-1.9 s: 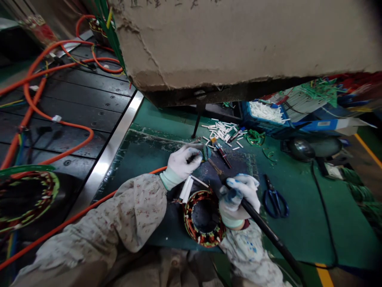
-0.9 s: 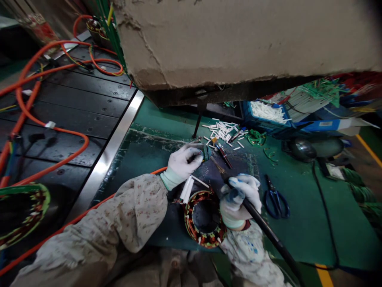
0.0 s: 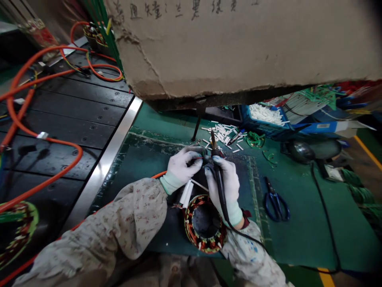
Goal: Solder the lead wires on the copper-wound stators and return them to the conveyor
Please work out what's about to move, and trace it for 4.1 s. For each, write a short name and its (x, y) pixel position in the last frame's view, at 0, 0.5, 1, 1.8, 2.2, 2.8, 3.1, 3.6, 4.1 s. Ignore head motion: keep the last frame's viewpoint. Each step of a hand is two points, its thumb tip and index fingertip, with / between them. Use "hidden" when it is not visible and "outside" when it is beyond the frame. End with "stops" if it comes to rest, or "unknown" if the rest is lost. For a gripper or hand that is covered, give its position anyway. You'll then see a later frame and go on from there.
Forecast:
soldering iron with black cord: (218, 175) (219, 175) (241, 200) (248, 156) (254, 151) (220, 200) (195, 237) (240, 225) (273, 205)
orange power cable with lead wires: (78, 226) (76, 227) (160, 176) (160, 176) (160, 176) (162, 179) (164, 181) (166, 183) hidden
left hand: (200, 159)/(202, 160) (200, 159)/(201, 159) (198, 158)/(198, 159) (199, 159)/(200, 160) (201, 158)/(201, 159) (205, 167)/(203, 146) (201, 166)/(194, 144) (193, 174)/(190, 151) (194, 179)/(184, 154)
right hand: (209, 170)/(213, 159) (210, 170)/(213, 159) (235, 194)/(229, 185) (239, 153)/(244, 145) (239, 154)/(247, 144) unknown

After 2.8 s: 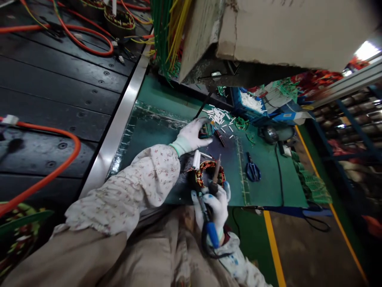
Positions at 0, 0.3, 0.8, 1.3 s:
soldering iron with black cord: (219, 166) (201, 192) (240, 173) (252, 170)
left hand: (209, 140)/(208, 121) (206, 138)/(200, 120) (200, 145)/(197, 125) (203, 147)/(195, 125)

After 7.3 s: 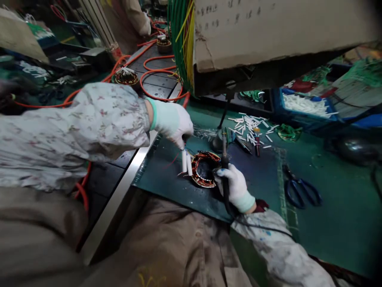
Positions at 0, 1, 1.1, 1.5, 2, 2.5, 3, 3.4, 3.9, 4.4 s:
soldering iron with black cord: (225, 169) (248, 171) (247, 167) (215, 152) (251, 133) (247, 131) (238, 134) (222, 144) (219, 149) (246, 164)
orange power cable with lead wires: (186, 100) (138, 122) (137, 124) (132, 120) (129, 122) (128, 122) (124, 124) (121, 127) (121, 129) (124, 124)
left hand: (180, 146)/(180, 140) (207, 159)/(199, 162) (208, 156)/(198, 161) (198, 128)/(195, 131) (212, 141)/(211, 145) (210, 140)/(210, 144) (209, 142)/(208, 147) (209, 164)/(207, 158) (202, 149)/(203, 154) (207, 140)/(207, 139)
right hand: (219, 176)/(217, 175) (233, 173)/(240, 170) (232, 169)/(238, 165) (201, 152)/(208, 144) (233, 127)/(250, 125) (227, 129)/(243, 125) (222, 131)/(232, 127) (206, 146)/(212, 135) (211, 149)/(212, 143) (232, 159)/(238, 155)

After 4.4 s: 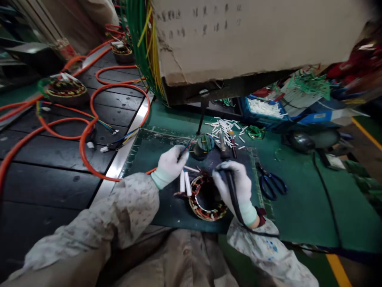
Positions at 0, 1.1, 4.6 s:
soldering iron with black cord: (229, 174) (250, 150) hidden
orange power cable with lead wires: (82, 147) (106, 135) hidden
left hand: (188, 152)/(188, 150) (203, 147)/(206, 145) unknown
right hand: (216, 170)/(220, 165) (239, 149)/(245, 142) unknown

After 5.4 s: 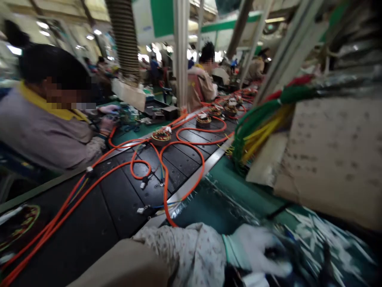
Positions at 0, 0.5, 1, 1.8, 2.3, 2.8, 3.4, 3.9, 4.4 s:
orange power cable with lead wires: (166, 179) (177, 179) (175, 179) (161, 185) (160, 183) (158, 181) (169, 180) stops
left hand: (291, 275)/(287, 262) (284, 254)/(286, 255) (285, 255)/(285, 257) (295, 282)/(291, 265) unknown

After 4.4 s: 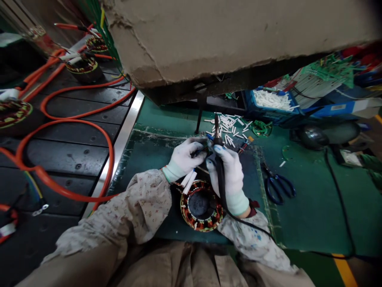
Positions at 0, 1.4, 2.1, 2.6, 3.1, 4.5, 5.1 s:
soldering iron with black cord: (219, 163) hidden (227, 163) (220, 163) (247, 189) (244, 187) (244, 188)
orange power cable with lead wires: (41, 172) (42, 171) (40, 167) (38, 169) (36, 171) (27, 180) (24, 183)
left hand: (203, 153)/(204, 153) (204, 150)/(205, 150) (205, 151)/(205, 152) (205, 148)/(205, 148) (201, 147)/(202, 148) stops

